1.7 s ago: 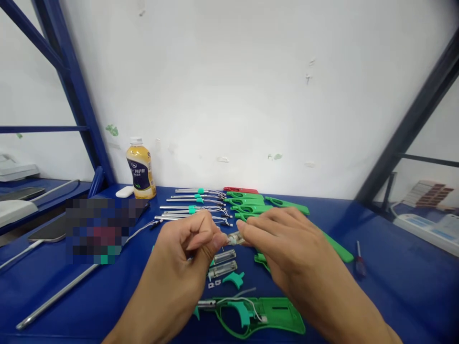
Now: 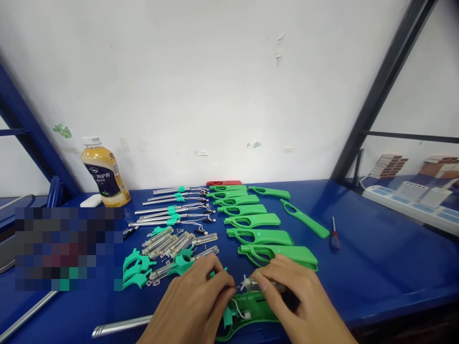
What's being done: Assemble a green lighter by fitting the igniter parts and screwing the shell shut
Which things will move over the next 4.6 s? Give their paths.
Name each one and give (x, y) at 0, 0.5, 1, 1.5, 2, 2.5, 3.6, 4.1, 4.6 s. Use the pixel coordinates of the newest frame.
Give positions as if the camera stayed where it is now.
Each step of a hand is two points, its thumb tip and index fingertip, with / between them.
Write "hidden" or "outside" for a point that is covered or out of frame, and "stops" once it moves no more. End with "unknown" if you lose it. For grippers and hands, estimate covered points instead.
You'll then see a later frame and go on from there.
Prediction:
clear plastic fuel tank: (263, 284) (260, 286) (259, 289) (257, 289) (256, 290) (255, 291) (255, 290) (256, 290) (255, 298)
left hand: (224, 285)/(232, 293) (226, 287)/(234, 291) (220, 291)/(235, 293) (224, 291)/(236, 294) (226, 293)/(233, 298) (227, 293)/(236, 297) (224, 294)/(233, 300) (234, 326)/(231, 294) (231, 324)/(234, 300)
right hand: (259, 274)/(257, 297) (257, 276)/(254, 295) (257, 280)/(250, 295) (254, 284)/(242, 285) (254, 289)/(239, 287) (254, 288)/(240, 287) (254, 290)/(239, 284) (258, 286)/(250, 288) (262, 290)/(249, 294)

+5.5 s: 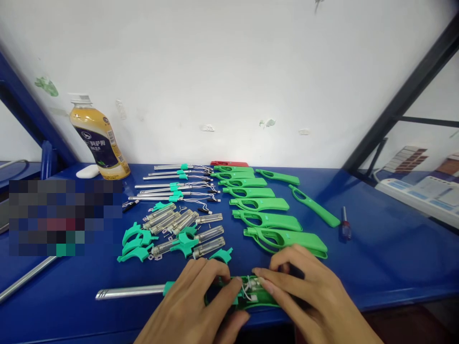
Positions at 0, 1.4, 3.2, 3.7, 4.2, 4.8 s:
green lighter body with metal nozzle: (233, 294) (231, 293) hidden hidden (223, 296) (218, 298)
green shell cover half: (316, 207) (316, 207) (316, 207) (315, 205) (310, 214) (238, 293)
left hand: (237, 301)/(242, 286) (233, 300)/(232, 286) unknown
right hand: (265, 279)/(249, 274) (264, 280)/(256, 283) (324, 244)/(317, 236) (317, 210)/(314, 204) (339, 238)/(327, 207) (285, 307)/(247, 277)

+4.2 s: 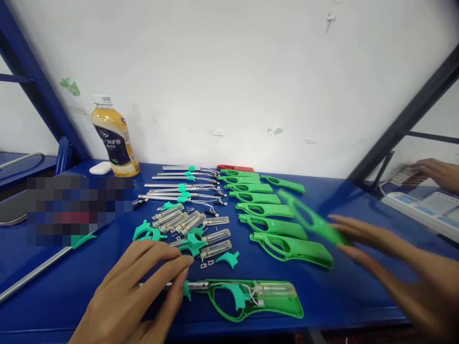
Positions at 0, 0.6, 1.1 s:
green shell cover half: (317, 223) (247, 295) (248, 297)
left hand: (203, 277)/(207, 255) (182, 284)/(207, 267) (189, 286)/(217, 285)
right hand: (347, 249)/(335, 217) (292, 314)/(254, 281) (288, 326)/(255, 286)

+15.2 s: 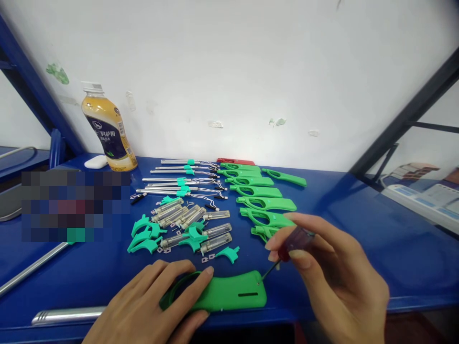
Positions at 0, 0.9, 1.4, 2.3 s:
green shell cover half: (219, 292) (219, 292) (223, 293) (230, 295)
small red-handled screwdriver: (288, 248) (280, 248) (270, 267) (280, 262)
right hand: (287, 251)/(292, 218) (282, 252)/(275, 223) (272, 269)/(267, 261) (273, 264)/(280, 242)

